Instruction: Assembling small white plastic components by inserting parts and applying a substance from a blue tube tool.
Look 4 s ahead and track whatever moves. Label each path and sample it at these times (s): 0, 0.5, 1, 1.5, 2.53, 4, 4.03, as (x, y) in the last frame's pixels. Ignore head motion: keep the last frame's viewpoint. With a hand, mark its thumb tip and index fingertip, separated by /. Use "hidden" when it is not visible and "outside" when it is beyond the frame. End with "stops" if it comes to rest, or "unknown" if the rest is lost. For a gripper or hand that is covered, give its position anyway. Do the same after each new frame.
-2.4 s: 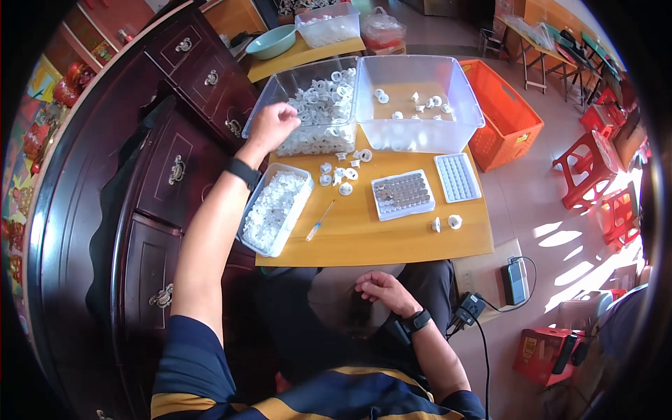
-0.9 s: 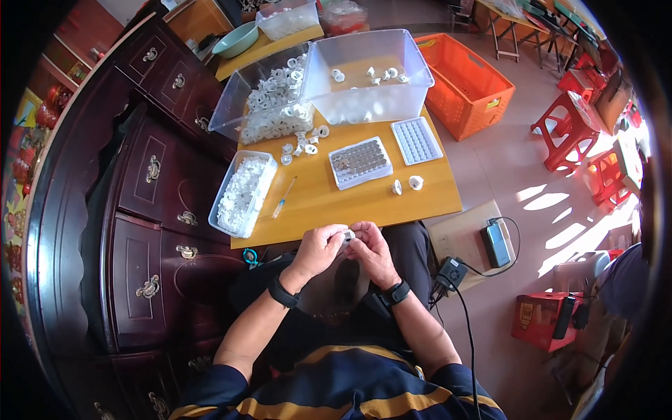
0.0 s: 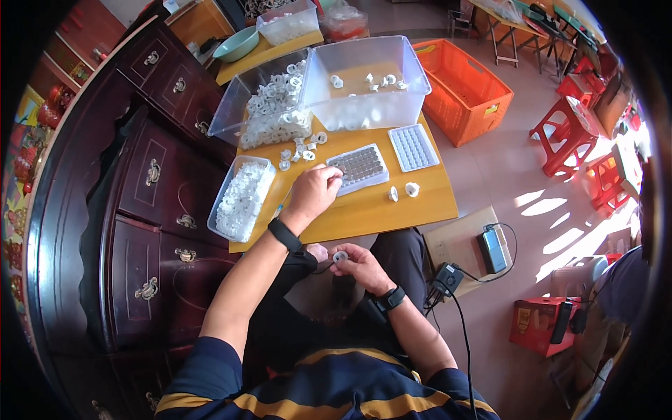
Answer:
left hand: (340, 181)/(340, 178) (351, 175)/(347, 174) (332, 229)/(331, 230) (332, 256)/(330, 257) (336, 176)/(334, 174) (348, 280)/(349, 274) (344, 279)/(346, 272)
right hand: (338, 261)/(331, 253) (344, 255)/(336, 245) (350, 248)/(337, 241) (342, 256)/(333, 247) (342, 255)/(334, 253) (354, 253)/(340, 250) (354, 254)/(341, 251)

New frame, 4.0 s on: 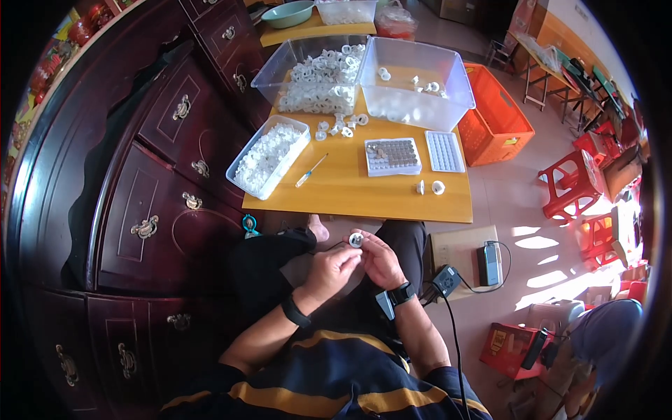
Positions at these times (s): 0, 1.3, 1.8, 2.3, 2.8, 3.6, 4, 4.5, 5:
white round plastic housing: (356, 240) (347, 254) (342, 257) (349, 253) (346, 253) (351, 257) (349, 257) (341, 255) (342, 256)
small translucent plastic cap: hidden hidden hidden hidden (282, 177) (349, 257) (348, 257) stops
left hand: (357, 257)/(360, 250) (347, 253)/(343, 248) (297, 202)/(296, 200) (264, 171)/(263, 170) (279, 175)/(277, 173) (347, 258)/(352, 251) (340, 248)/(339, 244) stops
right hand: (367, 237)/(354, 231) (355, 254)/(349, 249) (350, 254)/(342, 251) (350, 255)/(345, 252) (355, 248)/(345, 247) (355, 254)/(348, 255) (356, 250)/(342, 249) (350, 253)/(339, 247) (351, 255)/(341, 247)

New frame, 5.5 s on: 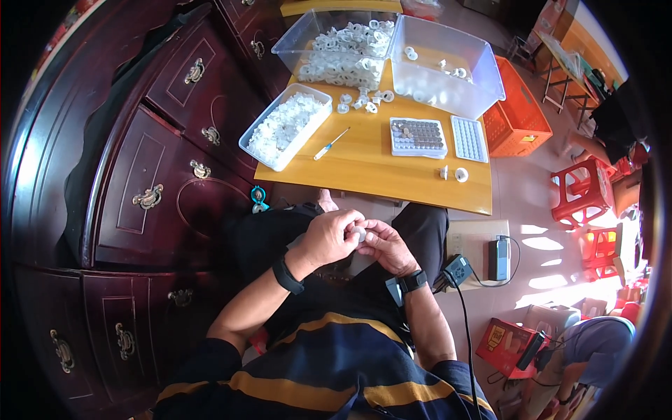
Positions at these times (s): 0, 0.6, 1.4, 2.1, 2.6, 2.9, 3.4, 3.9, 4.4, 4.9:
white round plastic housing: (359, 234) (363, 231) (359, 232) (358, 230) (431, 206) (465, 191) (464, 184) stops
left hand: (357, 230)/(358, 223) (351, 232)/(357, 227) (351, 236)/(359, 217) (356, 238)/(363, 212) (343, 221)/(347, 208) (293, 174)/(293, 165) (294, 126)/(293, 120) (340, 109)/(340, 105) (342, 107)/(340, 110) (345, 114)/(343, 111)
right hand: (368, 232)/(358, 223) (364, 233)/(358, 226) (360, 237)/(356, 226) (363, 234)/(361, 227) (427, 212)/(431, 200) (463, 197)/(467, 184) (425, 204)/(428, 195) (368, 240)/(358, 235) (369, 234)/(360, 228) (373, 227)/(365, 223)

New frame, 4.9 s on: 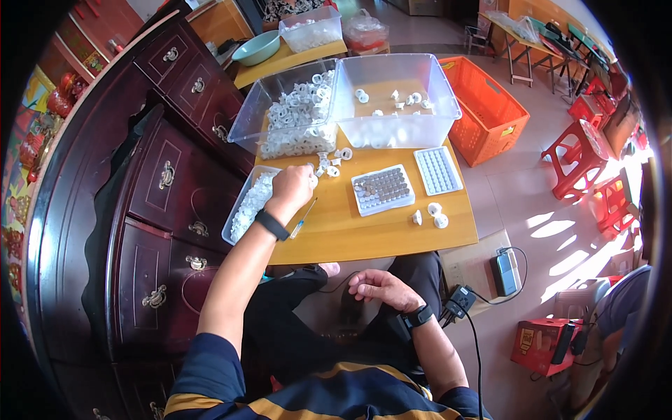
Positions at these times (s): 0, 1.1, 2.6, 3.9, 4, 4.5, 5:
white round plastic housing: (314, 180) (363, 280) (361, 273) stops
left hand: (311, 182)/(309, 180) (356, 203)/(351, 197) (350, 183)/(347, 183) (354, 272)/(353, 273) (355, 273)/(353, 274) (350, 232)/(346, 229) (368, 191)/(360, 193)
right hand: (360, 288)/(353, 284) (359, 280)/(354, 278) (366, 272)/(354, 264) (366, 268)/(353, 265) (366, 270)/(353, 266) (363, 275)/(353, 269) (369, 269)/(356, 264)

